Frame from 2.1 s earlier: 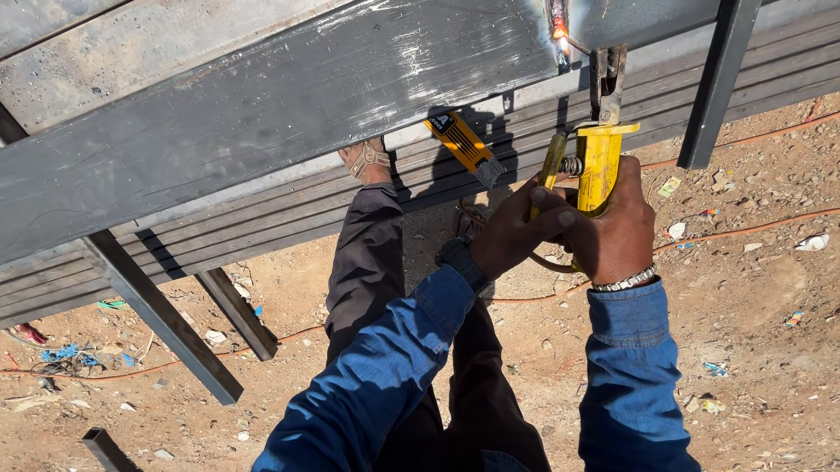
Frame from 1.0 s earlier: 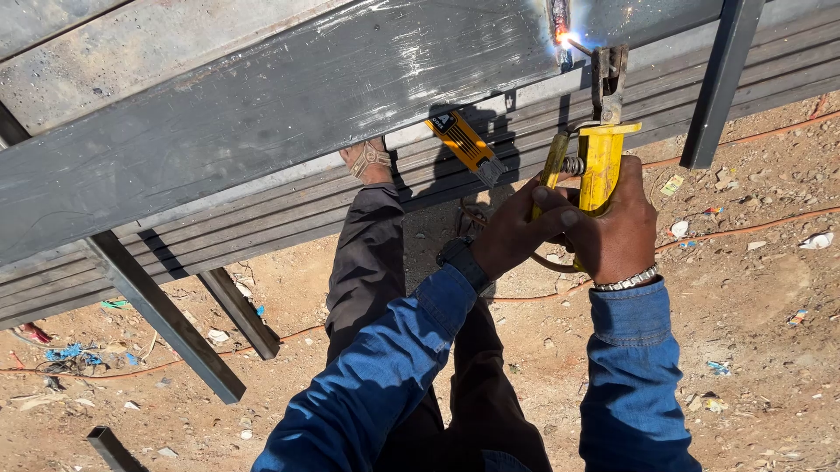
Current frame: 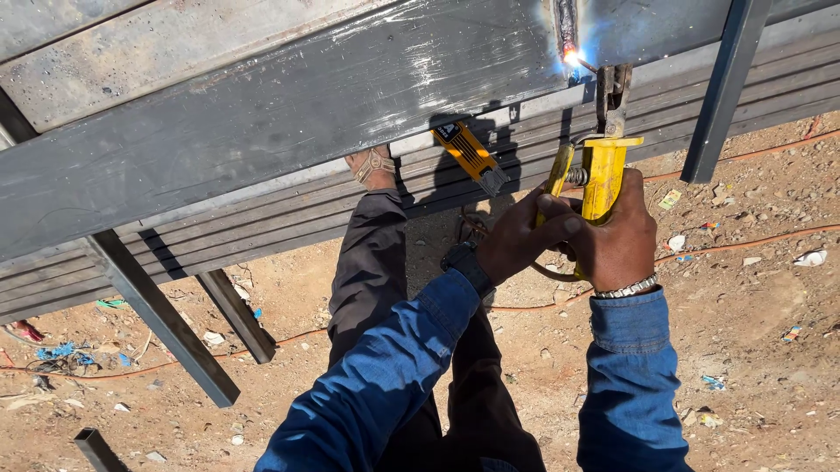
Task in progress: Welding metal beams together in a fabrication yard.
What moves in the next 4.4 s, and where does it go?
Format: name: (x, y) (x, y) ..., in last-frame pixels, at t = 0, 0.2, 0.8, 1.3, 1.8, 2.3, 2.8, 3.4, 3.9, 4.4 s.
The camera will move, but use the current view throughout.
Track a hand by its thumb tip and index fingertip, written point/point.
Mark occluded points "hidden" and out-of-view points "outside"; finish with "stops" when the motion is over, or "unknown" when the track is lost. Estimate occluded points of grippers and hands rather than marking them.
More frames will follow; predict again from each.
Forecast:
left hand: (570, 222)/(569, 192) (569, 223)/(569, 198) (573, 230)/(577, 208) (574, 228)/(572, 221) (575, 227)/(578, 216) (574, 229)/(578, 215) (575, 231)/(575, 201) (574, 229)/(571, 205) (572, 228)/(573, 203) (576, 229)/(577, 201)
right hand: (545, 198)/(597, 182) (542, 199)/(594, 187) (549, 214)/(599, 194) stops

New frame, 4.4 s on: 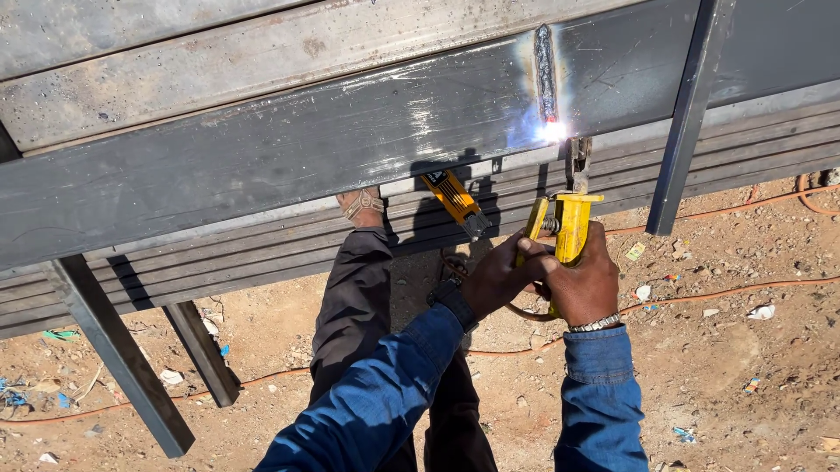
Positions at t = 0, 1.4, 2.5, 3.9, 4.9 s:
yellow electrode holder: (572, 214) (567, 209) (561, 209) (555, 220) (374, 333)
left hand: (548, 263)/(549, 238) (545, 258)/(543, 238) (541, 261)/(537, 236) (532, 269)/(530, 268) (430, 383)/(435, 361)
right hand: (525, 244)/(567, 231) (522, 240)/(564, 230) (525, 241)/(558, 227) (528, 254)/(559, 232) (380, 367)/(398, 339)

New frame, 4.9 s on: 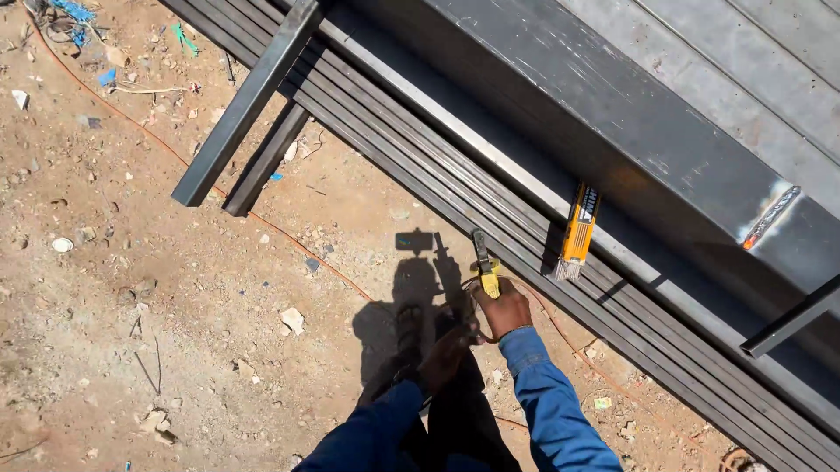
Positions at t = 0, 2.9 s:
yellow electrode holder: (487, 271) (516, 463)
left hand: (467, 346)/(475, 337) (560, 441)/(593, 427)
right hand: (475, 295)/(490, 293) (498, 457)/(501, 468)

